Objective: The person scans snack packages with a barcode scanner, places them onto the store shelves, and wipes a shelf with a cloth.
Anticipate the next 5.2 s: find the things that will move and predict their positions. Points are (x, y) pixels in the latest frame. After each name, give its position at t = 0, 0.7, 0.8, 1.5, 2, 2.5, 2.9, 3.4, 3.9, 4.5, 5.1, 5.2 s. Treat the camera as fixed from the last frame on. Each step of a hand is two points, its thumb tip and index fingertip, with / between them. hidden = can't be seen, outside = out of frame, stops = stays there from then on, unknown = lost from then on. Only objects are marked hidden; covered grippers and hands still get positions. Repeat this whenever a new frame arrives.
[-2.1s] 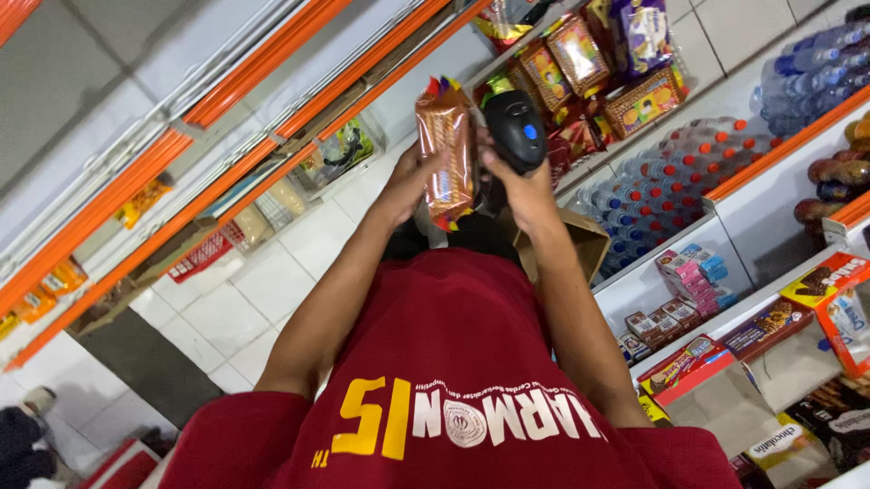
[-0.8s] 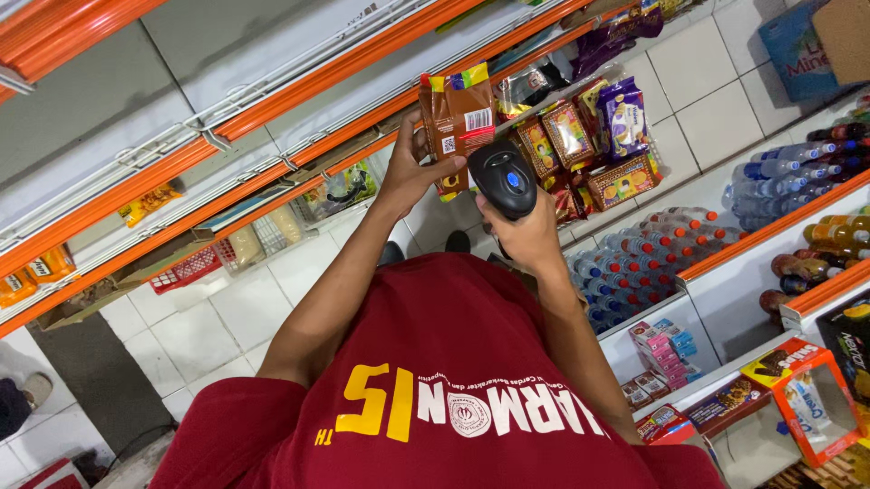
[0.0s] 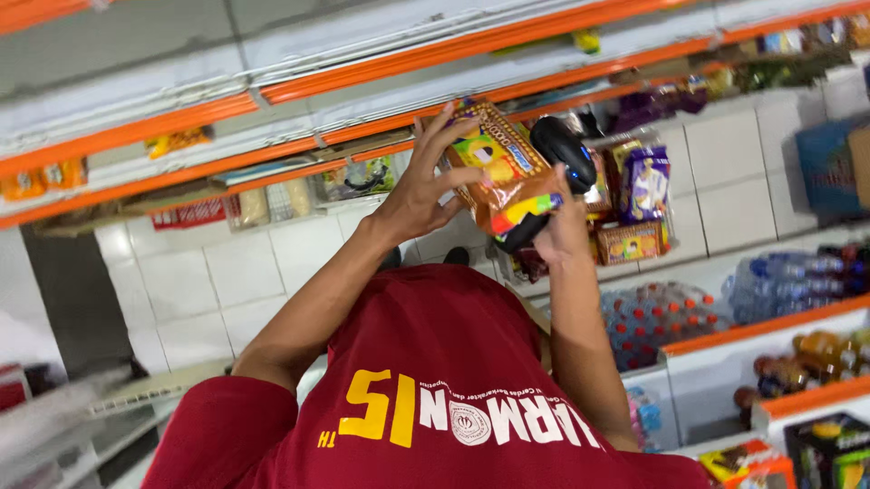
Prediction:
black barcode scanner: (563, 155) (294, 157) (202, 154) outside outside outside outside outside (519, 263) (586, 307) (586, 308) (595, 309)
brown Choco Soes snack pack: (500, 170) (125, 161) outside outside outside outside outside outside stops
purple Walens snack pack: (644, 182) (644, 182) (644, 182) (644, 182) (644, 182) (644, 182) (644, 182) (644, 182) (644, 182) (644, 182) (622, 221) (628, 223)
left hand: (473, 201)/(483, 178) (225, 251)/(148, 222) (134, 239)/(26, 216) outside outside outside outside outside (481, 242)/(489, 236) (591, 253)/(591, 245) (616, 228)/(601, 230) (622, 229)/(611, 226)
right hand: (562, 168)/(549, 157) (261, 221)/(259, 125) (171, 220)/(161, 126) outside outside outside outside outside (496, 265)/(505, 255) (577, 298)/(572, 299) (580, 300)/(568, 295) (589, 301)/(576, 295)

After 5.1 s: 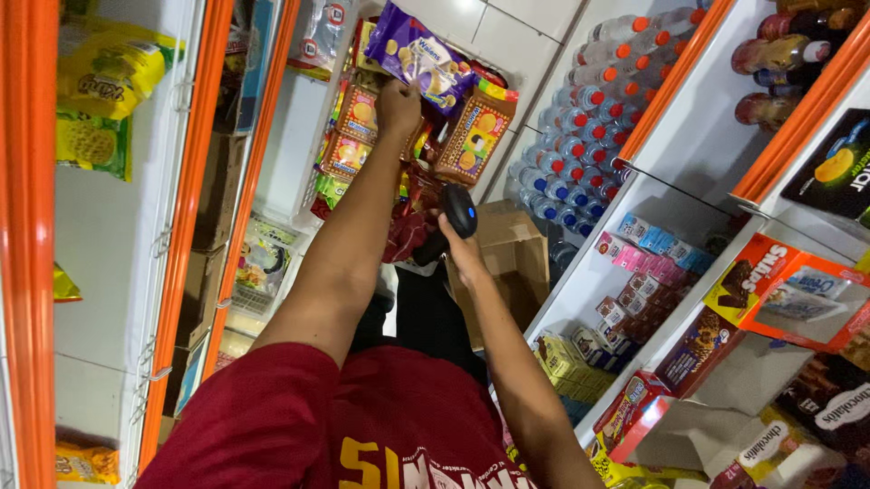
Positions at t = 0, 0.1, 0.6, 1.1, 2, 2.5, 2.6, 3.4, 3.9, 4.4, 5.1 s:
black barcode scanner: (458, 212) (465, 206) (461, 192) (358, 294) outside outside outside outside outside outside outside
purple Walens snack pack: (420, 57) (419, 62) (369, 247) outside outside outside outside outside outside outside outside
left hand: (417, 81)/(410, 94) (416, 85)/(407, 90) (359, 230)/(368, 225) (286, 337)/(284, 295) outside/(63, 482) outside outside outside outside outside outside
right hand: (441, 218)/(435, 213) (449, 212)/(439, 207) (443, 209)/(443, 189) (330, 320)/(339, 286) outside outside outside outside outside outside outside

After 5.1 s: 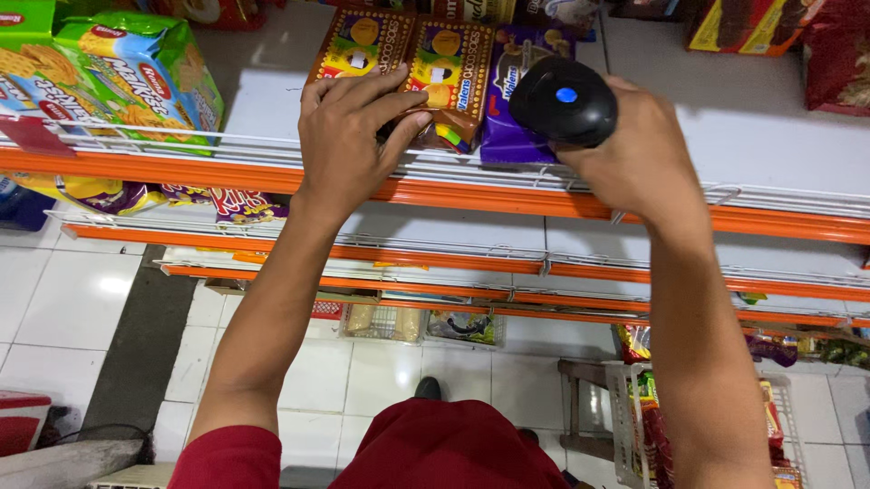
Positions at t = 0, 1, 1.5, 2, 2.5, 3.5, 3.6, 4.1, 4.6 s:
black barcode scanner: (563, 102) (648, 230) (734, 443) outside outside outside outside outside outside
purple Walens snack pack: (521, 92) (488, 104) stops
brown Choco Soes snack pack: (767, 464) (767, 464) (767, 464) (767, 464) (767, 464) (744, 474) (752, 483) (756, 440) (740, 428)
left hand: (428, 118)/(418, 97) (557, 229)/(566, 205) (706, 402)/(709, 400) (701, 467)/(703, 456) (706, 461)/(699, 456) (711, 456)/(705, 455) (713, 459)/(709, 460) (763, 465)/(748, 442) (726, 454)/(724, 413)
right hand: (555, 146)/(566, 109) (647, 252)/(678, 200) (713, 447)/(729, 443) outside outside outside outside (757, 472)/(779, 473) outside/(796, 488)

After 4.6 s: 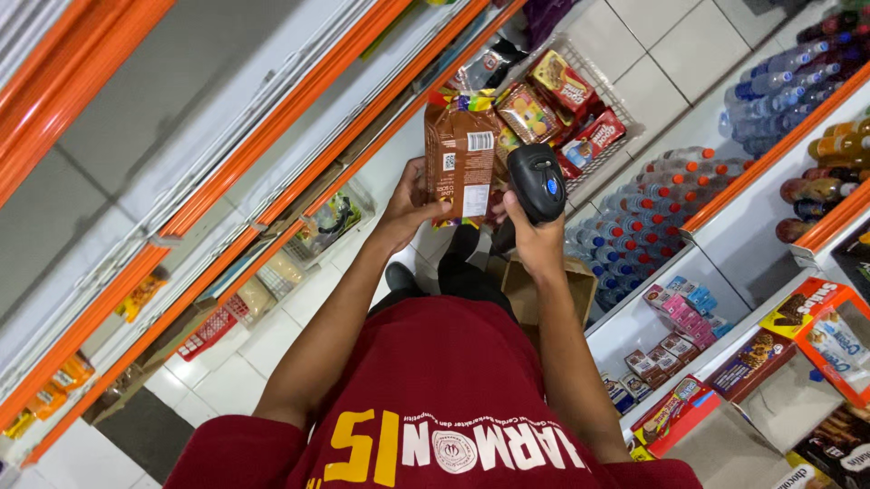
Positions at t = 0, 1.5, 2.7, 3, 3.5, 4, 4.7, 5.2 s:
black barcode scanner: (536, 182) (167, 243) outside outside outside (26, 327) (541, 239) (553, 231)
brown Choco Soes snack pack: (461, 159) (45, 362) outside outside outside outside hidden hidden
left hand: (449, 203)/(438, 159) (77, 363)/(1, 401) outside outside outside (3, 420)/outside (503, 236)/(507, 217) (518, 176)/(511, 187)
right hand: (509, 195)/(514, 179) (197, 320)/(159, 235) outside outside outside (32, 378)/(22, 341) (524, 244)/(527, 241) (541, 232)/(540, 228)

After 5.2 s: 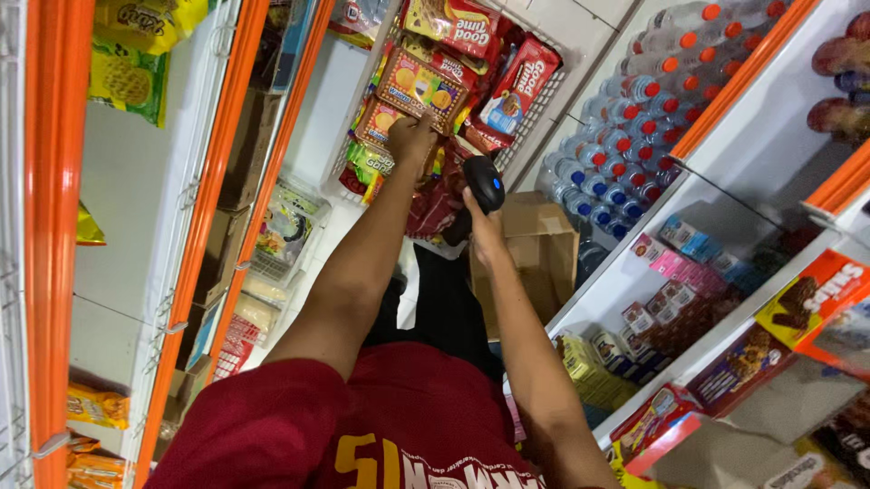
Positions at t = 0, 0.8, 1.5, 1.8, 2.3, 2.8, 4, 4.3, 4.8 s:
black barcode scanner: (483, 183) (521, 167) (402, 290) (332, 373) (221, 474) (124, 475) outside outside outside
brown Choco Soes snack pack: (421, 88) (426, 152) (321, 292) (251, 341) (165, 375) outside outside outside outside
left hand: (431, 113)/(429, 127) (409, 184)/(399, 185) (330, 359)/(289, 299) (268, 399)/(213, 345) (216, 423)/(138, 397) outside outside outside outside
right hand: (466, 192)/(468, 181) (509, 174)/(496, 171) (375, 313)/(382, 287) (317, 394)/(307, 367) outside/(226, 478) outside/(140, 442) outside outside outside

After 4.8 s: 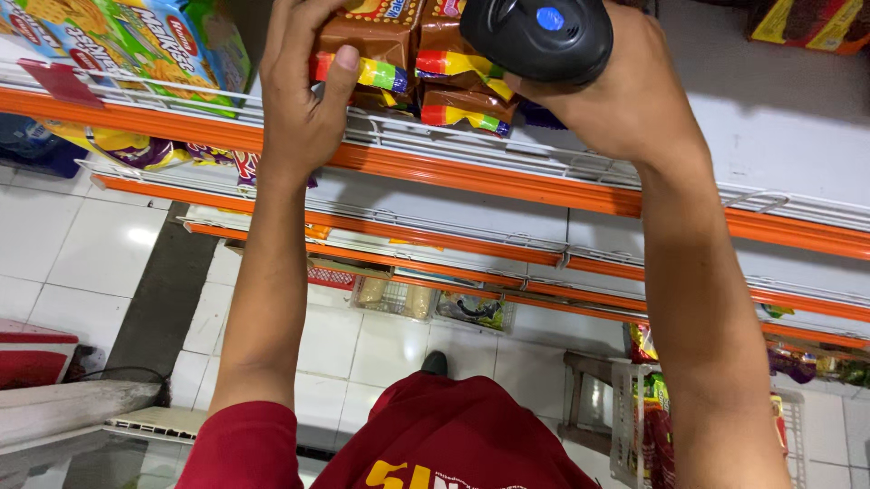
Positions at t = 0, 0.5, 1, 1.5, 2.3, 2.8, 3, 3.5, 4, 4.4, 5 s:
black barcode scanner: (537, 34) (611, 200) (763, 426) outside outside outside outside outside outside outside outside
brown Choco Soes snack pack: (451, 34) (459, 69) hidden hidden hidden hidden hidden hidden hidden hidden hidden
brown Choco Soes snack pack: (768, 412) (768, 412) (768, 412) (768, 412) (742, 443) (737, 460) (755, 469) outside outside outside outside
left hand: (355, 50)/(347, 10) (453, 199)/(453, 195) (693, 389)/(697, 387) (710, 448)/(724, 437) (739, 429)/(738, 426) (714, 438)/(724, 441) (747, 461)/(743, 443) outside/(826, 470) outside outside outside
right hand: (517, 87)/(528, 33) (639, 202)/(656, 170) (752, 439)/(784, 424) (734, 486)/outside outside outside outside outside outside outside outside

